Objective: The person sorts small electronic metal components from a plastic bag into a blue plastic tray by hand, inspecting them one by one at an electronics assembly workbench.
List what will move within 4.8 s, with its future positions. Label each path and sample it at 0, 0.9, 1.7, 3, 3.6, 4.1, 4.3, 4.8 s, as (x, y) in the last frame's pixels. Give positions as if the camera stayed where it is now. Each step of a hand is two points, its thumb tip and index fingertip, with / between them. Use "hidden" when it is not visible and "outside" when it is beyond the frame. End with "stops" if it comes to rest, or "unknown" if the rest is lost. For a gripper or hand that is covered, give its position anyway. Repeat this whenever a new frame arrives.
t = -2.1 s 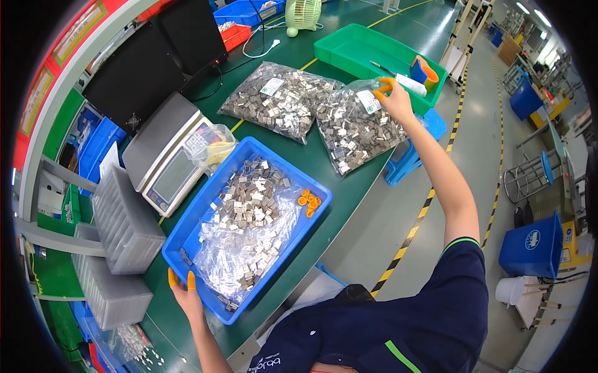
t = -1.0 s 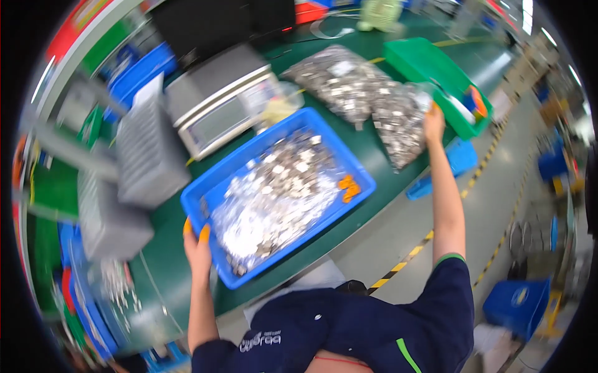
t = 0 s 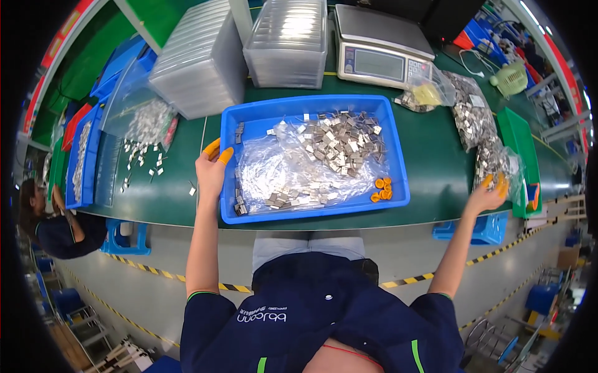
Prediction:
clear bag of metal parts: (496, 170) (481, 174) stops
small white component with wire lead: (192, 191) (192, 191) (179, 173) (367, 181) (310, 184) (329, 184) (310, 189) (312, 188)
small metal shell: hidden hidden hidden (273, 168) (298, 184) (297, 184) (300, 186) (305, 188)
left hand: (232, 148)/(226, 136) (188, 191)/(177, 188) (179, 182)/(174, 180) (273, 176)/(268, 169) (297, 192)/(297, 180) stops
right hand: (491, 173)/(504, 174) (398, 152)/(401, 128) (387, 142)/(389, 123) (371, 187)/(371, 176) (317, 193)/(316, 180) (326, 194)/(329, 182) (315, 197)/(318, 185) (312, 199)/(316, 188)

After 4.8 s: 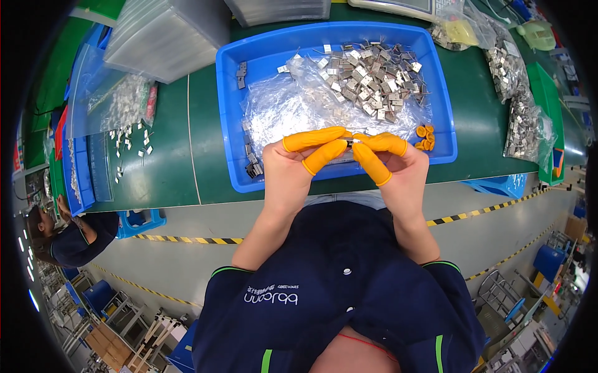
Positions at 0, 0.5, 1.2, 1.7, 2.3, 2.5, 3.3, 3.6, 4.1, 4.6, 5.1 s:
small white component with wire lead: (355, 141) (359, 177) hidden hidden hidden hidden hidden hidden hidden hidden hidden
small metal shell: (348, 141) (358, 173) hidden hidden hidden hidden hidden hidden hidden hidden hidden
small white component with wire lead: hidden hidden hidden (332, 92) (317, 125) (316, 125) (329, 128) (333, 140) (341, 166) hidden hidden
small metal shell: hidden hidden hidden hidden (300, 112) (286, 106) (316, 120) (317, 134) (337, 160) hidden hidden
left hand: (337, 145)/(335, 128) (351, 174)/(357, 128) (264, 140)/(266, 128) (295, 146)/(296, 134) (298, 123)/(290, 109) (299, 114)/(267, 85) (309, 131)/(308, 110) (312, 140)/(303, 113) (328, 163)/(320, 110) (300, 120)/(307, 95) (290, 151)/(286, 137)
right hand: (358, 154)/(361, 140) (354, 194)/(349, 161) (351, 107)/(341, 92) (345, 102)/(339, 91) (330, 132)/(325, 119) (326, 133)/(321, 117) (340, 134)/(336, 119) (344, 146)/(339, 137) (335, 175)/(322, 147) (350, 124)/(346, 97) (334, 81)/(333, 66)

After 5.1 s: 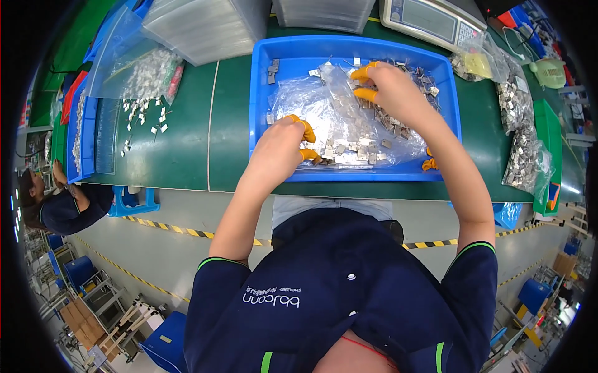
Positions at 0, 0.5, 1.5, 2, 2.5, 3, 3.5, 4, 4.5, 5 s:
small white component with wire lead: (356, 81) (349, 89) (375, 121) (346, 127) (352, 143) (350, 154) (389, 112) hidden hidden hidden
small metal shell: hidden (317, 111) (323, 120) (332, 122) (341, 136) (350, 147) (388, 111) hidden hidden hidden
small white component with wire lead: hidden hidden hidden hidden hidden hidden hidden hidden (351, 72) (339, 119)
left hand: (308, 151)/(306, 137) (314, 122)/(314, 109) (311, 127)/(316, 113) (320, 125)/(323, 111) (336, 144)/(331, 119) (342, 147)/(331, 107) (330, 137)/(328, 111) (302, 152)/(303, 139) (318, 119)/(318, 104) (319, 124)/(322, 111)
right hand: (360, 92)/(360, 78) (352, 96)/(352, 84) (374, 126)/(371, 103) (357, 137)/(357, 119) (361, 152)/(357, 138) (344, 167)/(344, 137) (383, 126)/(390, 107) (360, 85)/(358, 72) (359, 77)/(358, 70) (351, 128)/(352, 112)

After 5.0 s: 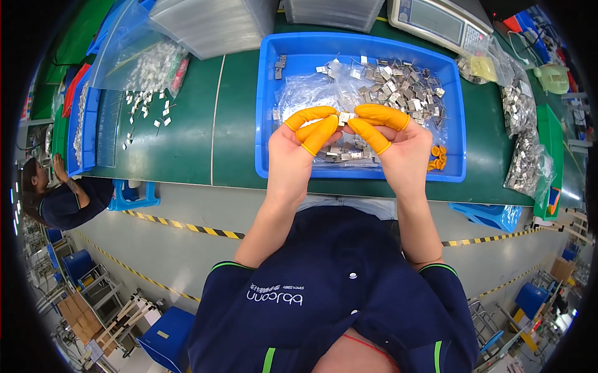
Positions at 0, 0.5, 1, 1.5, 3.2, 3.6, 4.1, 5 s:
small white component with wire lead: (347, 117) (350, 139) (358, 133) hidden hidden hidden hidden hidden
small metal shell: (337, 117) (345, 129) (356, 128) hidden hidden hidden hidden hidden
small white component with wire lead: hidden hidden hidden hidden (373, 131) (376, 132) (375, 207) (380, 175)
small metal shell: hidden hidden hidden hidden (366, 129) (367, 130) (373, 200) (381, 170)
left hand: (327, 122)/(330, 109) (331, 130)/(328, 113) (348, 131)/(342, 102) (311, 151)/(313, 142) (356, 133)/(345, 102) (358, 133)/(346, 99) (367, 196)/(366, 143) (369, 168)/(370, 133)
right hand: (359, 126)/(359, 110) (353, 144)/(356, 118) (354, 145)/(352, 121) (371, 77)/(355, 61) (377, 143)/(381, 127) (380, 145)/(384, 130) (369, 216)/(366, 182) (375, 184)/(366, 156)

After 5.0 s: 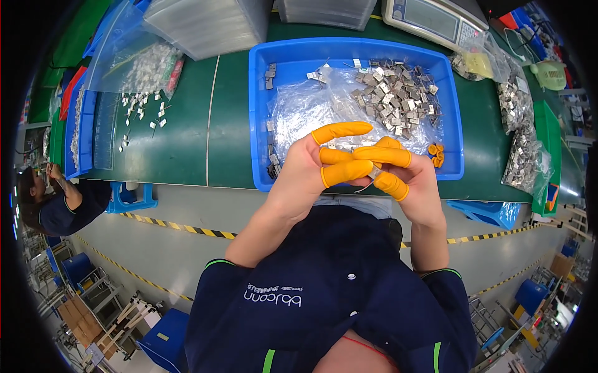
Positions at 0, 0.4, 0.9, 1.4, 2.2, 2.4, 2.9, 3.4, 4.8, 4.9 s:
small white component with wire lead: hidden hidden hidden hidden (402, 91) (418, 109) (432, 130) (385, 120) (381, 154) (379, 158)
small metal shell: hidden hidden hidden hidden hidden hidden (336, 105) (347, 108) (378, 143) (377, 149)
left hand: (363, 166)/(365, 131) (335, 156)/(333, 135) (316, 146)/(313, 135) (323, 151)/(318, 141) (352, 140)/(357, 119) (350, 144)/(351, 124) (328, 120)/(327, 105) (342, 115)/(348, 102) (368, 145)/(364, 111) (370, 148)/(362, 104)
right hand: (369, 182)/(360, 154) (419, 135)/(423, 114) (370, 102)/(368, 81) (344, 78)/(346, 72) (409, 96)/(408, 87) (425, 108)/(423, 100) (437, 130)/(435, 117) (388, 127)/(393, 100) (370, 164)/(377, 130) (365, 176)/(368, 133)

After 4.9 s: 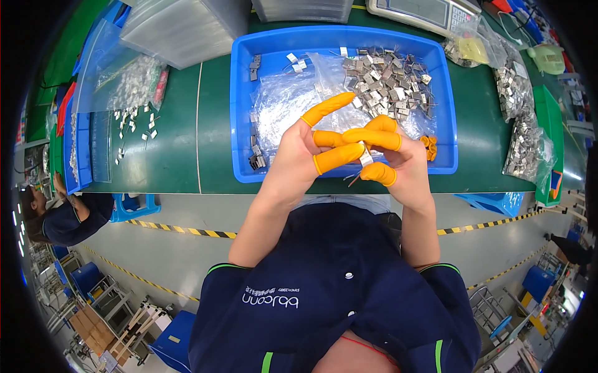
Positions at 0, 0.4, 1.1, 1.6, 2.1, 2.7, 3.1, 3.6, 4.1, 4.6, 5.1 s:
small white component with wire lead: (366, 159) (370, 136) hidden hidden hidden hidden hidden hidden hidden hidden hidden
small metal shell: (363, 149) (367, 132) hidden hidden hidden hidden hidden hidden hidden hidden hidden
small white component with wire lead: hidden hidden hidden (377, 120) (449, 116) (386, 148) (376, 146) (374, 154) (363, 173) hidden hidden
small metal shell: hidden hidden hidden hidden hidden (381, 142) (360, 135) (370, 150) (362, 167) hidden hidden
left hand: (356, 149)/(347, 101) (359, 138)/(356, 100) (285, 68)/(286, 66) (351, 143)/(367, 118) (368, 144)/(373, 131) (374, 151)/(374, 131) (348, 135)/(349, 121) (357, 152)/(354, 136) (360, 181)/(359, 128) (303, 126)/(303, 114) (294, 145)/(294, 135)
right hand: (352, 178)/(353, 133) (358, 148)/(359, 126) (394, 122)/(399, 103) (382, 132)/(377, 118) (452, 125)/(449, 113) (385, 162)/(390, 146) (378, 159)/(384, 139) (379, 166)/(382, 147) (361, 192)/(353, 157) (387, 114)/(391, 86) (314, 62)/(310, 57)

